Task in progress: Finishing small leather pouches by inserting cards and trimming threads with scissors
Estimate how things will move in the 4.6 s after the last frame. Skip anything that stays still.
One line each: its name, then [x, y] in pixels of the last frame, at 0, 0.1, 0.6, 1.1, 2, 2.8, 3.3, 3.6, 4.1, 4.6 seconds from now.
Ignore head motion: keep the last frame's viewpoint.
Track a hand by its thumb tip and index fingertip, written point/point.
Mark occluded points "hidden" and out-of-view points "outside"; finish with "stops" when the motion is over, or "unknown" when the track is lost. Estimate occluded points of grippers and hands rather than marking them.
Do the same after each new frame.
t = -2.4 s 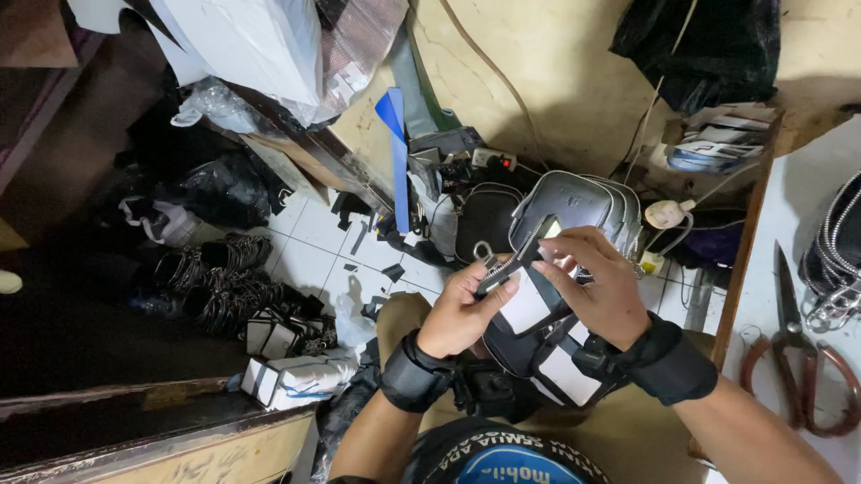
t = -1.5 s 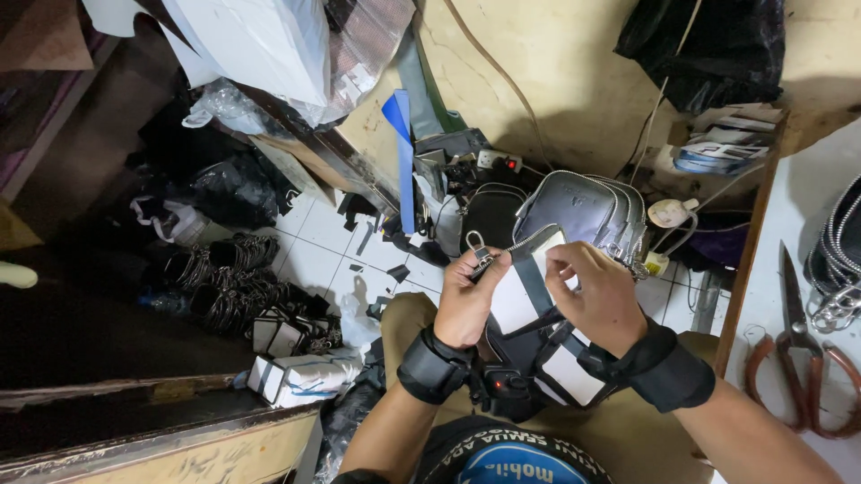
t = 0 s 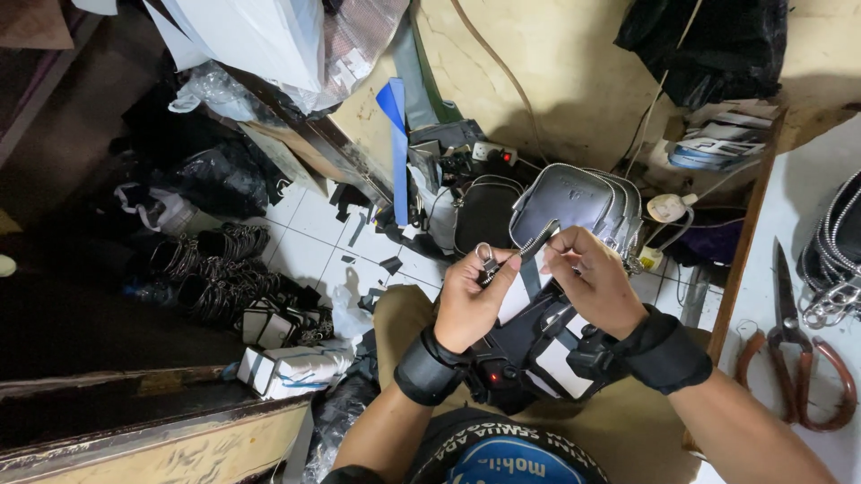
black leather pouch panel with white card backing and metal clasp: [522, 273] [522, 274] [523, 279] [521, 283] [516, 284] [513, 287] [513, 289] [514, 273] [512, 271] [513, 266]
left hand: [515, 259]/[520, 258] [518, 261]/[522, 258] [508, 257]/[512, 259] [506, 253]/[508, 263] [499, 249]/[498, 272] [520, 282]/[520, 271] [517, 276]/[518, 270] [501, 263]/[507, 260] [502, 273]/[507, 266] [500, 272]/[505, 258]
right hand: [551, 255]/[549, 255] [539, 260]/[545, 254] [551, 259]/[547, 259] [548, 260]/[545, 254] [541, 257]/[542, 256] [535, 274]/[538, 272] [536, 268]/[538, 270] [532, 280]/[538, 277] [532, 275]/[531, 256] [538, 276]/[529, 268]

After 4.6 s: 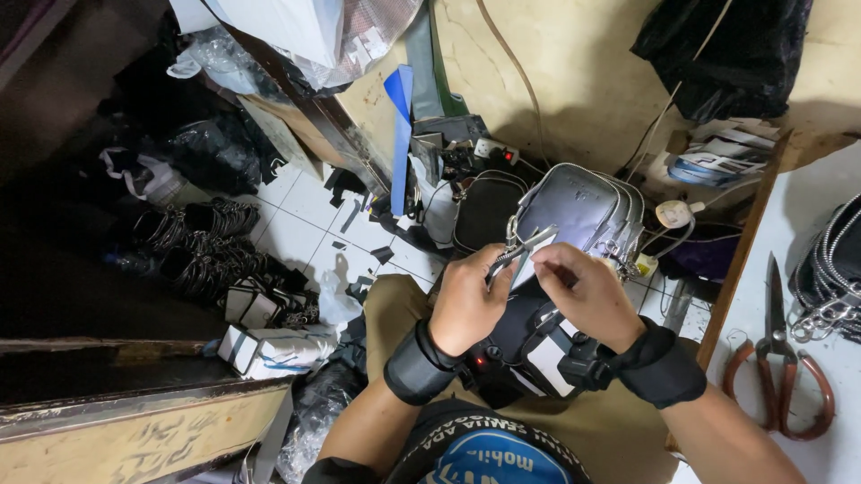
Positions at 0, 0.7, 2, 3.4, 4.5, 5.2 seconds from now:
left hand: [509, 264]/[515, 250] [510, 266]/[515, 252] [515, 269]/[522, 257] [511, 273]/[517, 262] [511, 270]/[516, 256] [522, 280]/[526, 265]
right hand: [543, 272]/[535, 264] [541, 276]/[531, 262] [539, 272]/[530, 263] [539, 270]/[540, 266] [537, 272]/[528, 248] [538, 267]/[535, 260]

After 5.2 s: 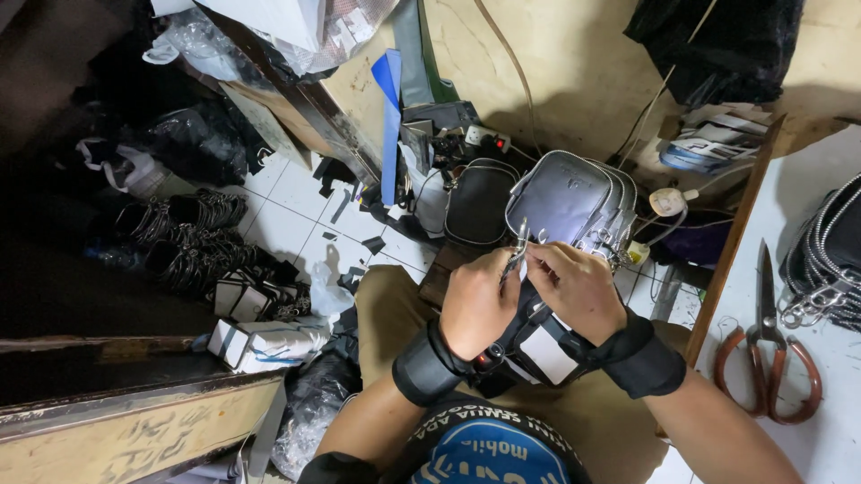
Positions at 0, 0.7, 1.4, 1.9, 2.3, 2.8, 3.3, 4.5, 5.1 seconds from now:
black leather pouch panel with white card backing and metal clasp: [518, 262] [517, 261] [516, 262] [516, 261] [514, 259] [512, 260] [509, 255] [494, 240] [495, 216]
left hand: [515, 270]/[519, 256] [514, 268]/[515, 254] [513, 269]/[513, 257] [511, 271]/[511, 258] [509, 268]/[510, 256] [502, 266]/[504, 256] [498, 265]/[501, 253] [469, 210]/[468, 210] [504, 254]/[505, 237]
right hand: [531, 258]/[529, 251] [535, 263]/[533, 258] [533, 260]/[533, 254] [531, 261]/[534, 256] [531, 263]/[533, 257] [537, 263]/[535, 258] [530, 264]/[530, 257] [544, 241]/[556, 229] [532, 263]/[529, 247]

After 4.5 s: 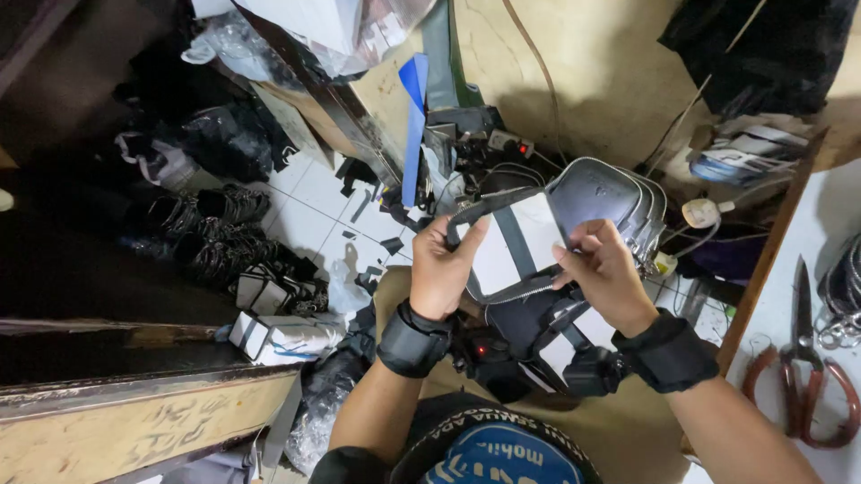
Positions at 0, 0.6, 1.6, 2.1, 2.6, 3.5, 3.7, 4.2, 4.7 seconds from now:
black leather pouch panel with white card backing and metal clasp: [511, 245] [513, 222] [517, 223] [515, 222] [513, 217] [518, 221] [508, 221] [511, 220] [519, 242]
left hand: [488, 214]/[487, 215] [521, 259]/[522, 243] [527, 254]/[528, 237] [532, 254]/[530, 238] [525, 249]/[526, 253] [528, 254]/[527, 259] [521, 249]/[522, 244] [516, 239]/[514, 238] [502, 231]/[521, 244]
right hand: [561, 248]/[574, 237] [549, 270]/[546, 254] [555, 261]/[554, 257] [544, 262]/[547, 261] [559, 255]/[560, 254] [546, 262]/[549, 264] [561, 258]/[558, 262] [566, 249]/[572, 230] [558, 257]/[552, 250]

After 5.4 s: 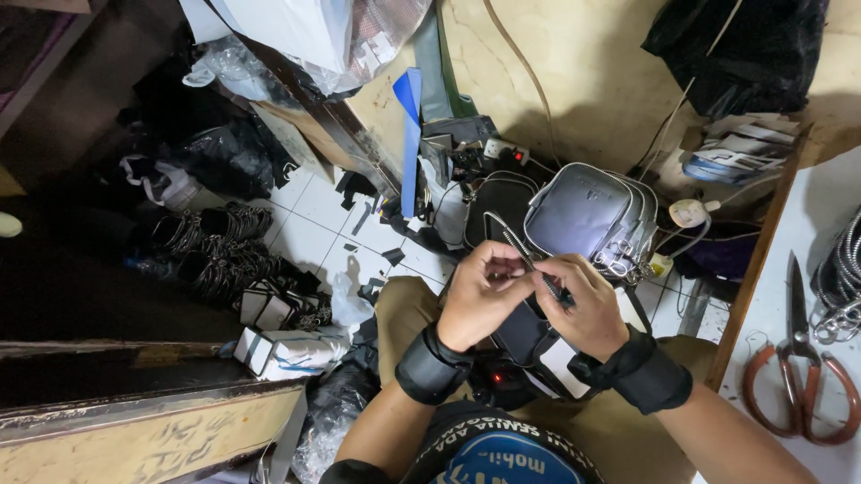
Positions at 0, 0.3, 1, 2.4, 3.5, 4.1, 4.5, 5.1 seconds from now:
black leather pouch panel with white card backing and metal clasp: [525, 263] [536, 263] [534, 258] [536, 256] [520, 244] [509, 244] [532, 234] [538, 244]
left hand: [539, 278]/[520, 259] [566, 322]/[532, 245] [522, 272]/[525, 243] [531, 264]/[541, 253] [526, 278]/[545, 262] [535, 289]/[554, 277] [511, 278]/[491, 222] [520, 261]/[529, 250]
right hand: [536, 276]/[534, 263] [540, 277]/[546, 252] [565, 252]/[570, 223] [562, 250]/[562, 247] [556, 262]/[551, 249] [560, 249]/[560, 261] [563, 250]/[557, 247] [559, 253]/[567, 233]

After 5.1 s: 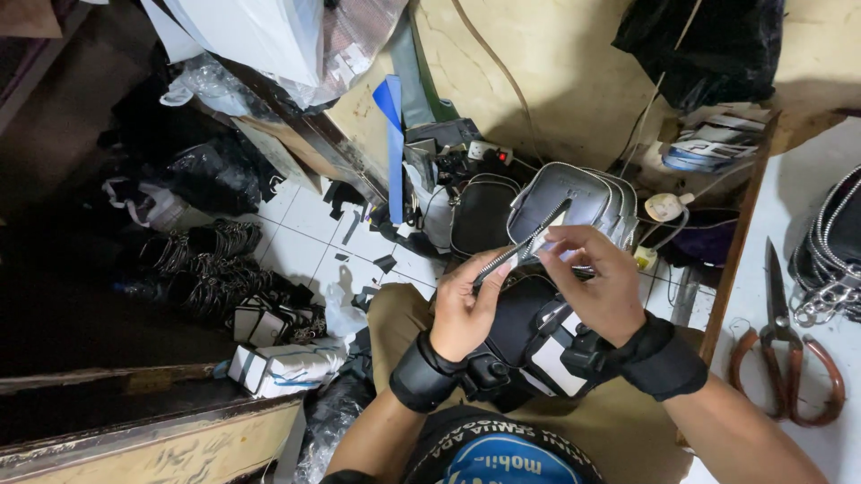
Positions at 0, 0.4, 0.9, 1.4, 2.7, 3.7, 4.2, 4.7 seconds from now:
black leather pouch panel with white card backing and metal clasp: [522, 246] [512, 245] [506, 247] [501, 252] [491, 250] [508, 235] [464, 244] [462, 247]
left hand: [504, 265]/[513, 252] [507, 277]/[528, 259] [506, 282]/[528, 262] [495, 273]/[516, 253] [497, 297]/[520, 274] [429, 243]/[469, 237] [460, 255]/[457, 244] [454, 259]/[458, 244]
right hand: [543, 254]/[549, 234] [555, 255]/[552, 249] [553, 254]/[551, 257] [545, 259]/[536, 259] [545, 264]/[545, 264] [567, 242]/[573, 252] [553, 262]/[551, 266] [586, 275]/[593, 284]

